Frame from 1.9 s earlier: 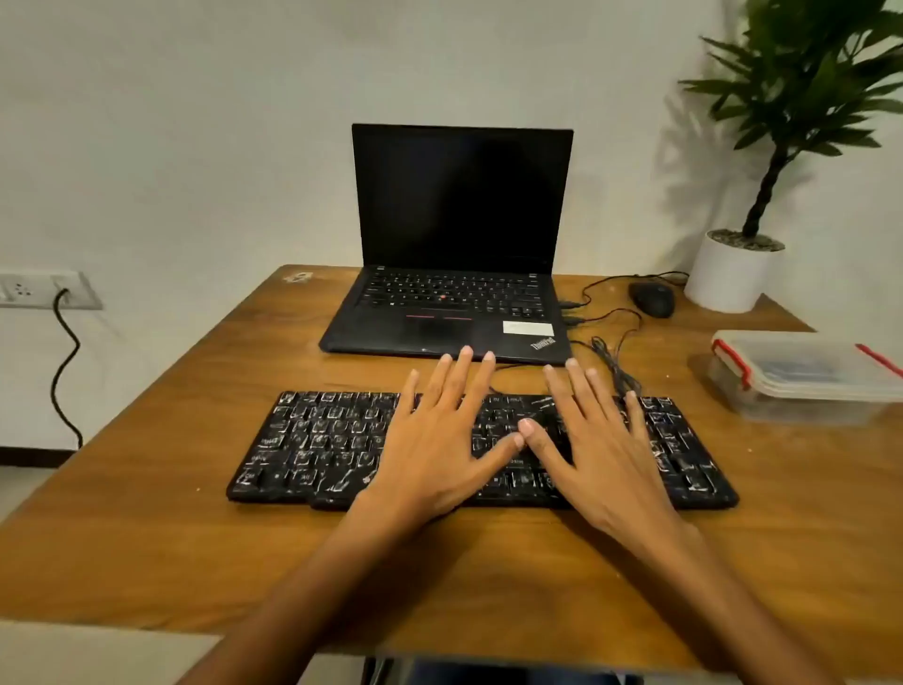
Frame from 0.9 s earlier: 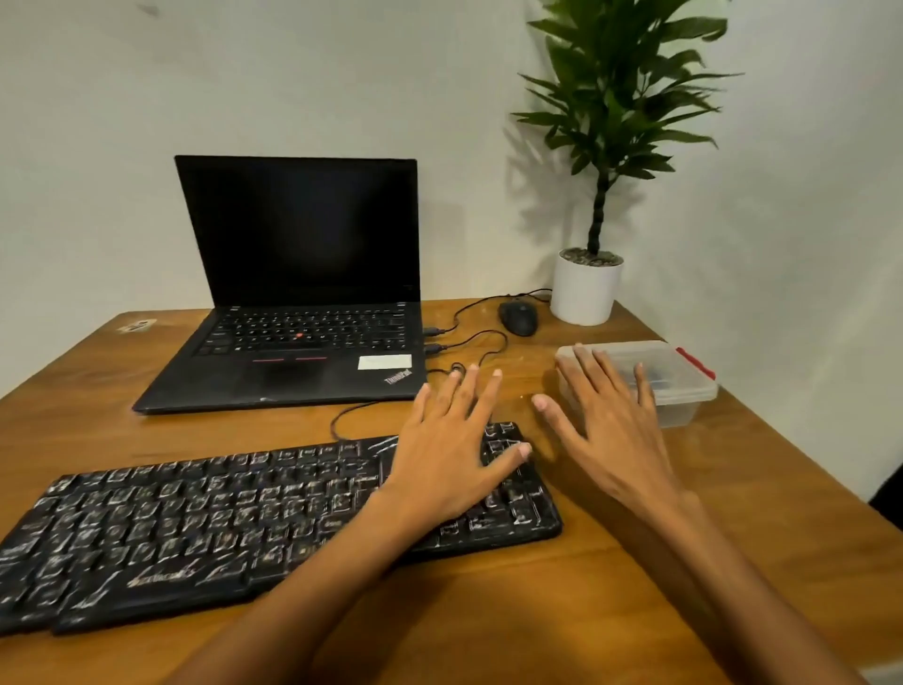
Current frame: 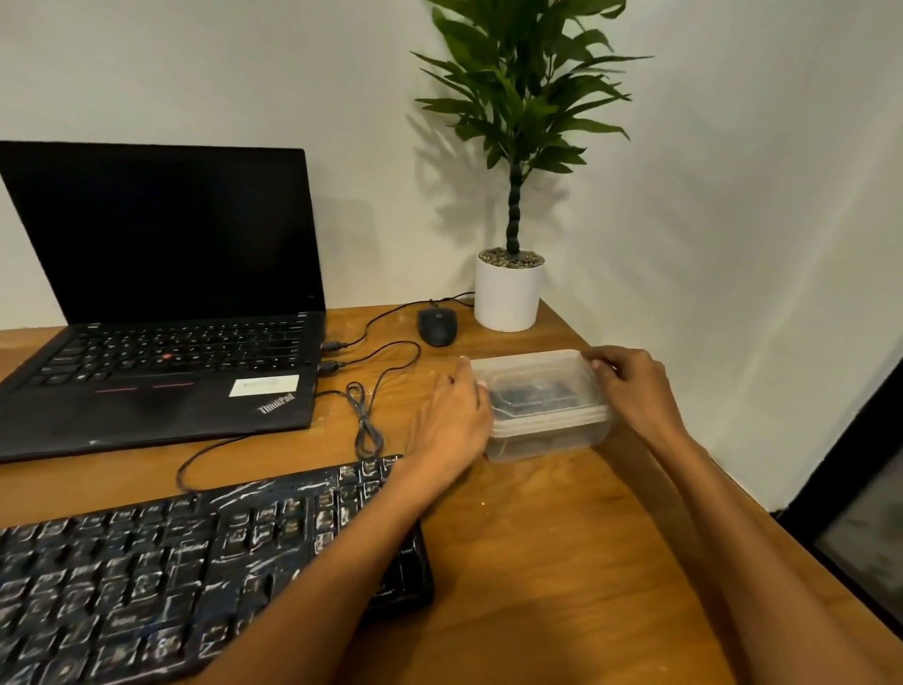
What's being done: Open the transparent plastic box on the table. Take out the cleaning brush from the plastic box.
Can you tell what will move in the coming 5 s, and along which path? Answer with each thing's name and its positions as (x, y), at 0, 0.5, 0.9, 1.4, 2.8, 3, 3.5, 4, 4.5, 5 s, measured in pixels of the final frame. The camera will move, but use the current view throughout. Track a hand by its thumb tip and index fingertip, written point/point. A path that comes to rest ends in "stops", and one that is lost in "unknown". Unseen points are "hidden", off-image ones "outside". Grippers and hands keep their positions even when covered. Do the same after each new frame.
transparent plastic box lid: (538, 387) (540, 387) (542, 388) (541, 389) (601, 483) (597, 494) (575, 497) stops
black cleaning brush: (533, 397) (533, 397) (533, 397) (533, 397) (533, 397) (533, 397) (533, 397) (533, 399) (533, 396) (486, 365)
left hand: (485, 376)/(465, 345) (468, 374)/(479, 402) (456, 380)/(464, 402) (466, 384)/(463, 409) (512, 515)/(516, 503) (512, 520)/(516, 505) (510, 445)/(512, 426) (533, 415)/(514, 382) (529, 410)/(514, 377) (483, 397)/(468, 335)
right hand: (596, 359)/(585, 349) (603, 363)/(587, 355) (608, 360)/(589, 359) (595, 362)/(587, 376) (683, 443)/(668, 448) (676, 470)/(666, 467) (649, 413)/(642, 405) (545, 377)/(563, 375) (537, 369)/(557, 369) (492, 351)/(509, 331)

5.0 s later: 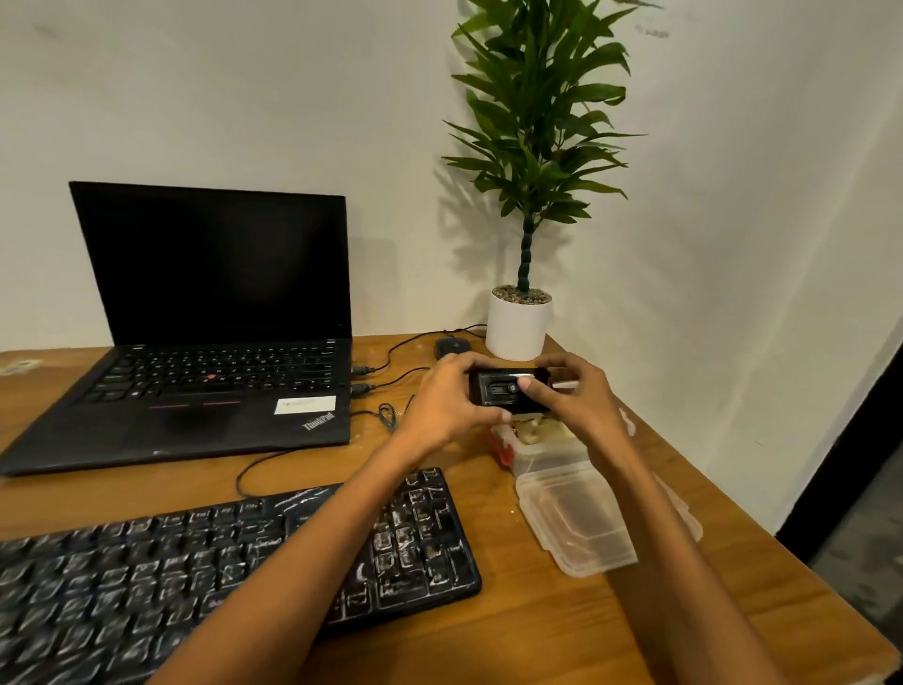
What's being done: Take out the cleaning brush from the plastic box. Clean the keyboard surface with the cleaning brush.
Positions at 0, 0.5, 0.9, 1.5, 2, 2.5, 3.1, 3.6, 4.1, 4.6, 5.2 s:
black cleaning brush: (509, 390) (356, 400) (210, 471) (164, 504) (151, 498) (127, 522) outside outside outside outside outside
left hand: (513, 416)/(498, 363) (341, 416)/(333, 392) (181, 487)/(179, 460) (134, 510)/(147, 493) (100, 495)/(109, 496) (24, 541)/(67, 522) outside outside outside outside outside
right hand: (520, 376)/(533, 360) (359, 389)/(379, 375) (197, 468)/(232, 437) (127, 516)/(165, 467) (119, 510)/(157, 461) (116, 507)/(138, 484) outside outside outside outside outside

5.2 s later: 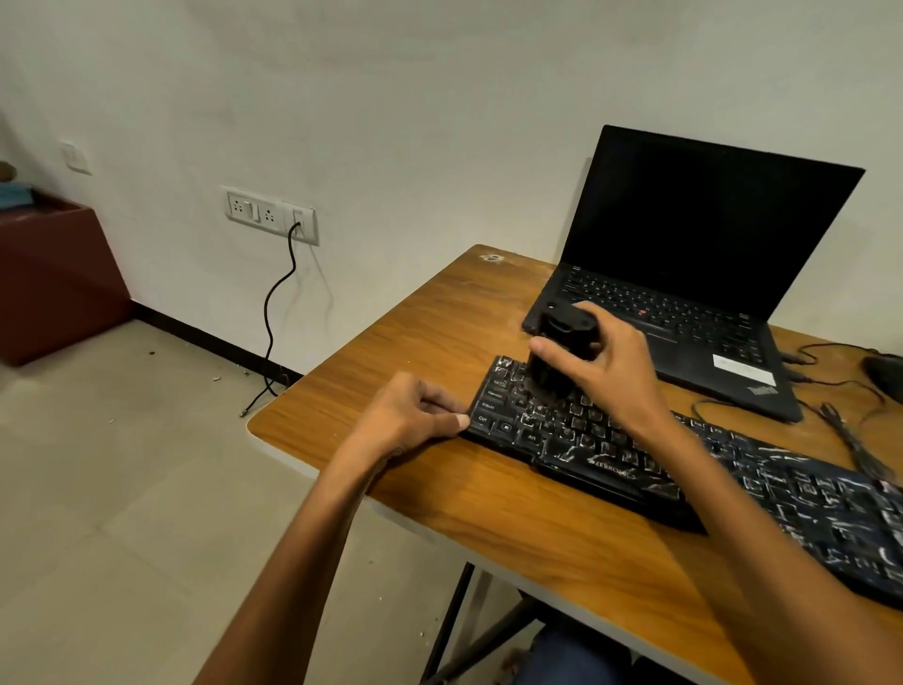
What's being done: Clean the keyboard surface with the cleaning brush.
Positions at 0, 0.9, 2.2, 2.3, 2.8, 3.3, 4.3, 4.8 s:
black cleaning brush: (562, 349) (505, 398) (520, 343) (514, 371) (515, 371) (544, 352) (578, 361) (559, 389)
left hand: (473, 420)/(474, 412) (497, 472)/(496, 419) (523, 454)/(512, 431) (516, 456)/(510, 431) (509, 450)/(506, 430) (508, 459)/(505, 439) (506, 452)/(507, 437) (498, 468)/(503, 442)
right hand: (533, 340)/(544, 315) (483, 407)/(481, 368) (497, 346)/(502, 310) (488, 378)/(491, 339) (491, 380)/(487, 342) (513, 354)/(519, 321) (545, 359)/(551, 338) (527, 393)/(523, 362)

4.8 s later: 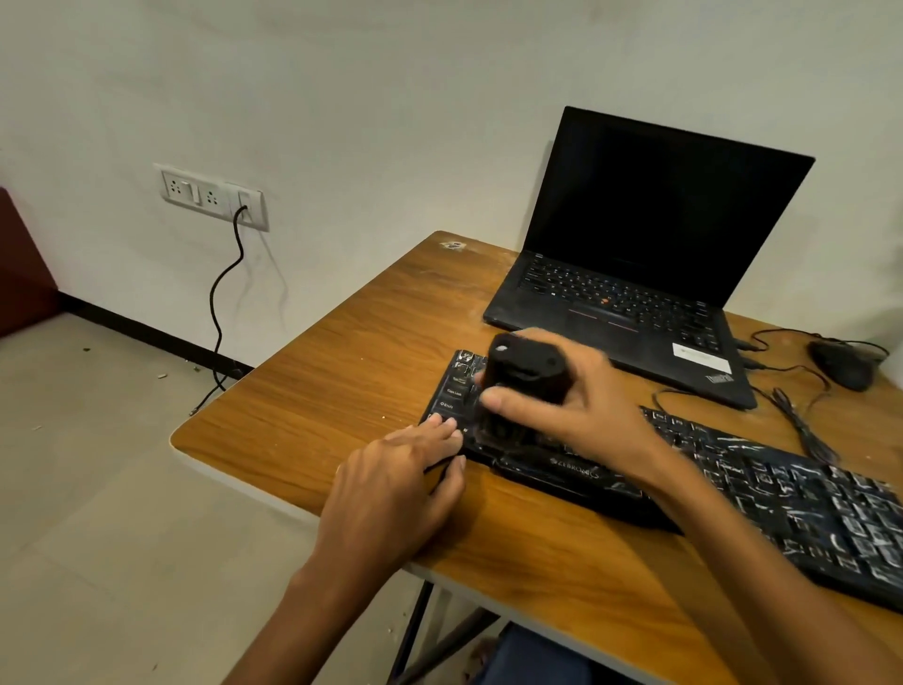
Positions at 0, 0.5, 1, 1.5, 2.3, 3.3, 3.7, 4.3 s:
black cleaning brush: (518, 391) (493, 385) (489, 387) (493, 352) (512, 337) (480, 322) (536, 338) (464, 328)
left hand: (457, 473)/(462, 445) (456, 476)/(461, 446) (452, 475)/(464, 445) (509, 428)/(504, 386) (500, 442)/(490, 433) (522, 415)/(502, 393) (510, 429)/(492, 415) (508, 426)/(493, 421)
right hand: (484, 397)/(480, 361) (453, 386)/(462, 357) (454, 395)/(462, 358) (464, 357)/(465, 334) (484, 340)/(487, 317) (457, 321)/(458, 293) (504, 342)/(511, 330) (435, 334)/(444, 323)

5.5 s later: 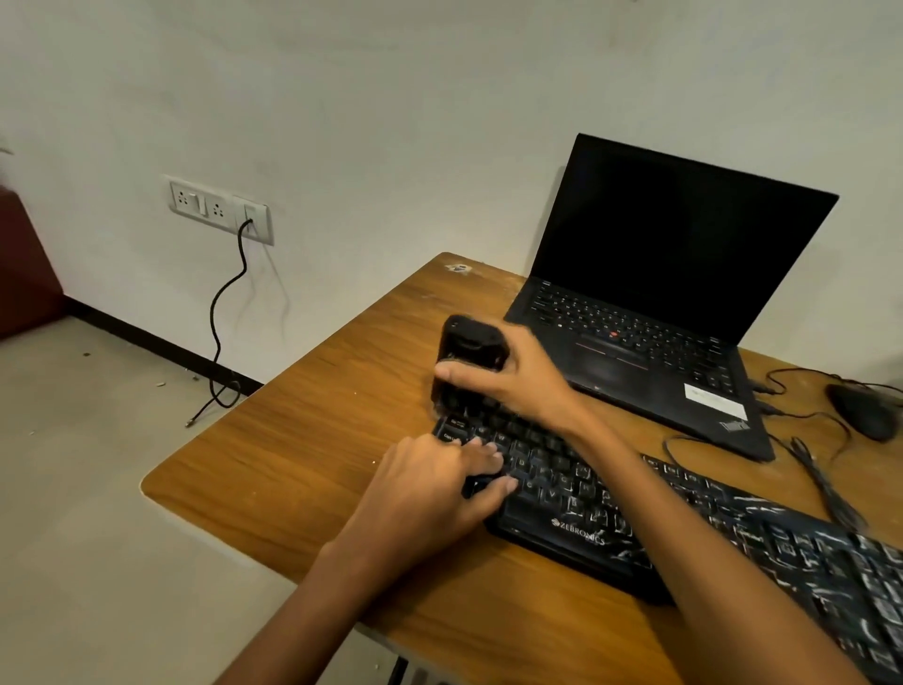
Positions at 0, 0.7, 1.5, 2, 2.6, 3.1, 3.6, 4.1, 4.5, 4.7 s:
black cleaning brush: (467, 366) (562, 385) (462, 355) (465, 352) (525, 340) (579, 376) (496, 339) (622, 406) (640, 514) (677, 521)
left hand: (521, 473)/(507, 440) (529, 456)/(512, 413) (531, 456)/(514, 413) (530, 456)/(512, 413) (529, 457)/(514, 415) (529, 455)/(514, 413) (530, 455)/(511, 417) (526, 461)/(514, 418) (506, 488)/(518, 446) (501, 488)/(518, 448)
right hand: (445, 360)/(456, 340) (528, 391)/(537, 380) (439, 359)/(448, 346) (442, 343)/(458, 339) (495, 342)/(504, 328) (546, 379)/(553, 367) (466, 337)/(481, 332) (593, 402)/(597, 377) (613, 534)/(595, 488) (642, 545)/(625, 491)

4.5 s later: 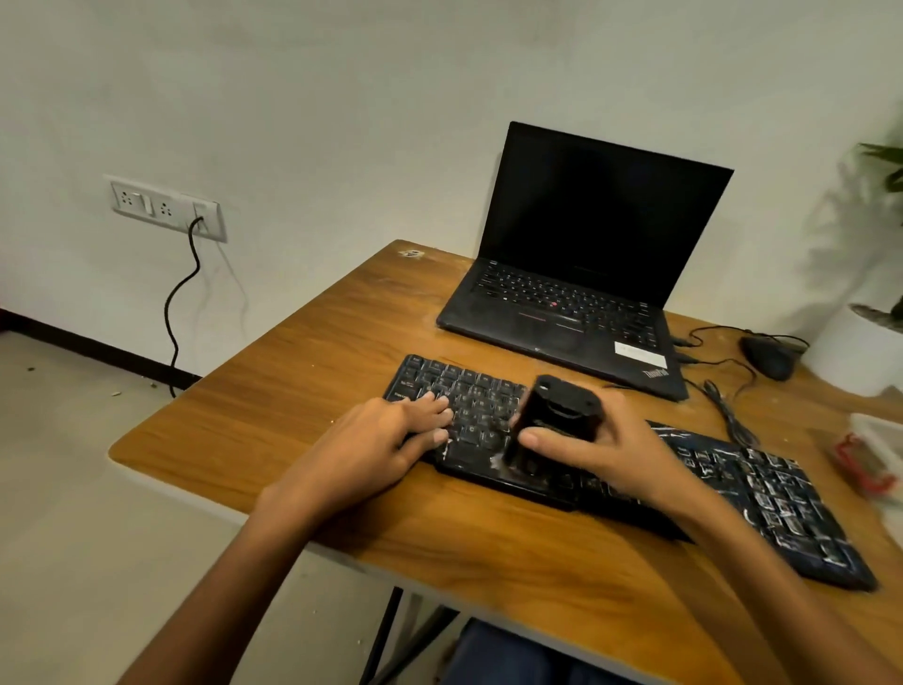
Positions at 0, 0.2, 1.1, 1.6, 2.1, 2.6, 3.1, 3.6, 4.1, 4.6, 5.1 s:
black cleaning brush: (552, 429) (576, 428) (565, 445) (498, 393) (541, 384) (569, 404) (557, 391) (527, 379) (551, 364) (543, 371) (535, 367)
left hand: (450, 432)/(462, 398) (446, 432)/(462, 399) (439, 433)/(458, 401) (444, 431)/(462, 401) (448, 432)/(462, 396) (490, 455)/(479, 388) (489, 454)/(481, 389) (488, 455)/(479, 390) (490, 454)/(482, 389) (485, 454)/(472, 388) (484, 455)/(472, 389)
right hand: (527, 444)/(519, 417) (547, 446)/(540, 413) (532, 462)/(538, 446) (466, 387)/(476, 371) (515, 380)/(519, 370) (537, 411)/(540, 393) (533, 399)/(532, 379) (494, 388)/(507, 376) (524, 364)/(528, 350) (510, 377)/(525, 372) (504, 374)/(516, 366)

